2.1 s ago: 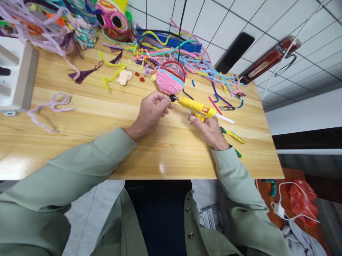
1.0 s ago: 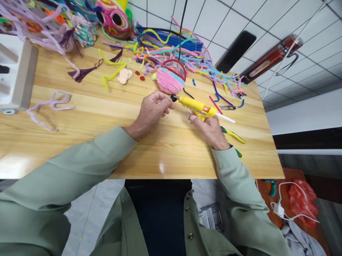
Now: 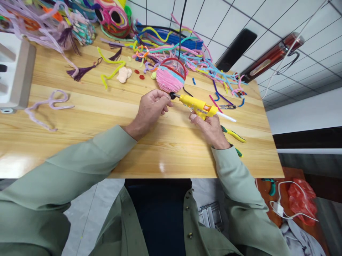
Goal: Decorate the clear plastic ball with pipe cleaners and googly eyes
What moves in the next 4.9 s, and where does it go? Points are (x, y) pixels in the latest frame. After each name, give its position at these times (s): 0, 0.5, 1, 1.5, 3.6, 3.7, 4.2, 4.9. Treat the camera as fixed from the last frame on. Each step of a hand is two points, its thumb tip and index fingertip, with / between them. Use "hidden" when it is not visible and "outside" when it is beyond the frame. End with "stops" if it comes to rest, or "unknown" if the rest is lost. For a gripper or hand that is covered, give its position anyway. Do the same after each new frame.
yellow hot glue gun: (200, 107) (200, 107) (200, 107) (208, 101) (259, 117) (254, 115) (259, 117) (259, 117)
plastic ball decorated with pink pipe cleaners and purple ears: (171, 76) (171, 76) (171, 76) (171, 76) (171, 76) (171, 76) (170, 76) (175, 93)
black googly eye: (173, 95) (172, 94) (172, 95) (172, 94) (162, 85) (157, 81) (147, 67) (162, 81)
left hand: (169, 98)/(169, 101) (170, 97)/(168, 101) (169, 97)/(168, 100) (168, 97)/(167, 100) (158, 86)/(155, 89) (155, 82)/(152, 85) (144, 68)/(141, 74) (159, 84)/(157, 86)
right hand: (189, 115)/(189, 118) (189, 115)/(187, 117) (189, 115)/(187, 117) (194, 111)/(195, 113) (258, 97)/(252, 105) (259, 97)/(254, 104) (165, 70)/(173, 60) (162, 103)/(181, 79)

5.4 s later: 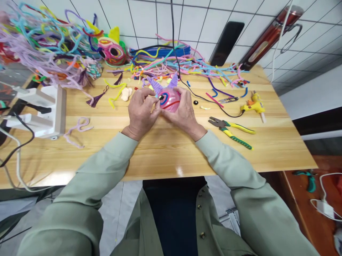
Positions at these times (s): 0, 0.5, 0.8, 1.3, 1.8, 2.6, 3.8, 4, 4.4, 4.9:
black googly eye: (161, 97) (161, 97) (162, 98) (162, 99) (163, 99) (162, 100) (165, 100) (167, 102) stops
left hand: (158, 101)/(156, 101) (158, 102)/(158, 103) (159, 103)/(160, 102) (162, 100)/(160, 97) (162, 99)/(161, 98) (160, 100)/(157, 95) (165, 105)/(158, 93) (169, 108)/(161, 95) (169, 106)/(165, 99) (168, 105)/(166, 101)
right hand: (157, 109)/(171, 87) (157, 110)/(170, 88) (158, 110)/(171, 88) (158, 110)/(170, 88) (157, 110)/(169, 88) (157, 112)/(169, 89) (159, 112)/(174, 89) (161, 113)/(176, 90) (163, 114)/(177, 92) (163, 114)/(177, 93)

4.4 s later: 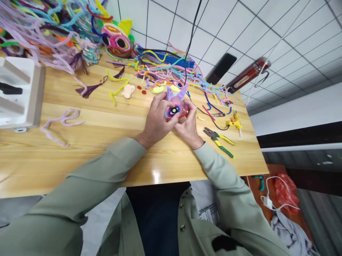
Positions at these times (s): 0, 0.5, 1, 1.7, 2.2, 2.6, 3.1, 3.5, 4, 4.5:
plastic ball decorated with pink pipe cleaners and purple ears: (176, 110) (176, 109) (175, 108) (173, 108) (173, 107) (173, 108) (167, 107) (165, 106) (166, 107) (171, 104)
black googly eye: (174, 111) (176, 110) (173, 109) (172, 109) (174, 108) (173, 108) (162, 111) (160, 107) (163, 108) (172, 99)
left hand: (175, 113)/(173, 106) (174, 112)/(174, 108) (171, 113)/(172, 107) (170, 111)/(170, 109) (171, 111)/(171, 110) (173, 112)/(170, 107) (175, 119)/(163, 98) (173, 117)/(160, 97) (178, 120)/(165, 101) (177, 115)/(164, 90)
right hand: (167, 119)/(183, 101) (167, 119)/(183, 102) (167, 116)/(183, 101) (165, 117)/(181, 101) (166, 116)/(182, 101) (166, 116)/(181, 100) (162, 119)/(181, 98) (206, 109)/(203, 105) (197, 113)/(194, 111) (194, 117)/(193, 121)

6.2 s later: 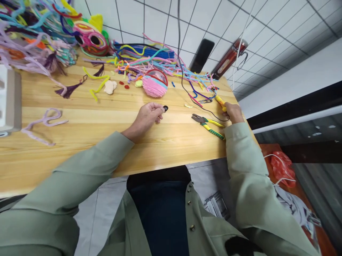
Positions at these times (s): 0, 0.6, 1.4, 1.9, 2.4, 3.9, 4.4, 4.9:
yellow hot glue gun: hidden (234, 74) (217, 88) (213, 90) (208, 91) (188, 98) stops
black googly eye: (166, 108) (164, 114) (161, 116) (159, 115) (161, 117) stops
left hand: (165, 110)/(162, 110) (163, 114)/(163, 115) (160, 129)/(162, 119) (159, 130)/(161, 117) (159, 131)/(161, 117) (168, 133)/(164, 117) (169, 135)/(166, 117) (167, 137)/(166, 118)

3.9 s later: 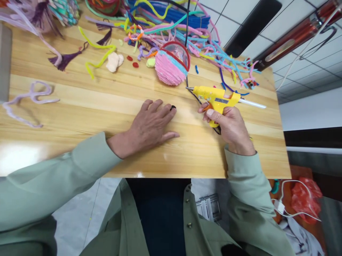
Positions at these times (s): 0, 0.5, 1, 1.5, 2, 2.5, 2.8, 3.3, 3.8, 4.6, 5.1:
yellow hot glue gun: (216, 100) (216, 99) (217, 100) (214, 104) (207, 111) (204, 112) (203, 112) (206, 111) (204, 112) stops
left hand: (176, 134)/(176, 112) (176, 136)/(178, 113) (174, 138)/(178, 115) (173, 137)/(175, 116) (172, 138)/(176, 115) (171, 137)/(177, 115) (173, 137)/(176, 116) (171, 124)/(173, 112) (170, 126)/(177, 115) (170, 130)/(178, 116) (171, 131)/(177, 118)
right hand: (201, 110)/(204, 111) (202, 111)/(203, 108) (202, 112)/(204, 111) (201, 116)/(203, 118) (196, 122)/(194, 119) (194, 122)/(192, 120) (193, 122)/(192, 120) (195, 121)/(195, 119) (193, 121)/(193, 120) stops

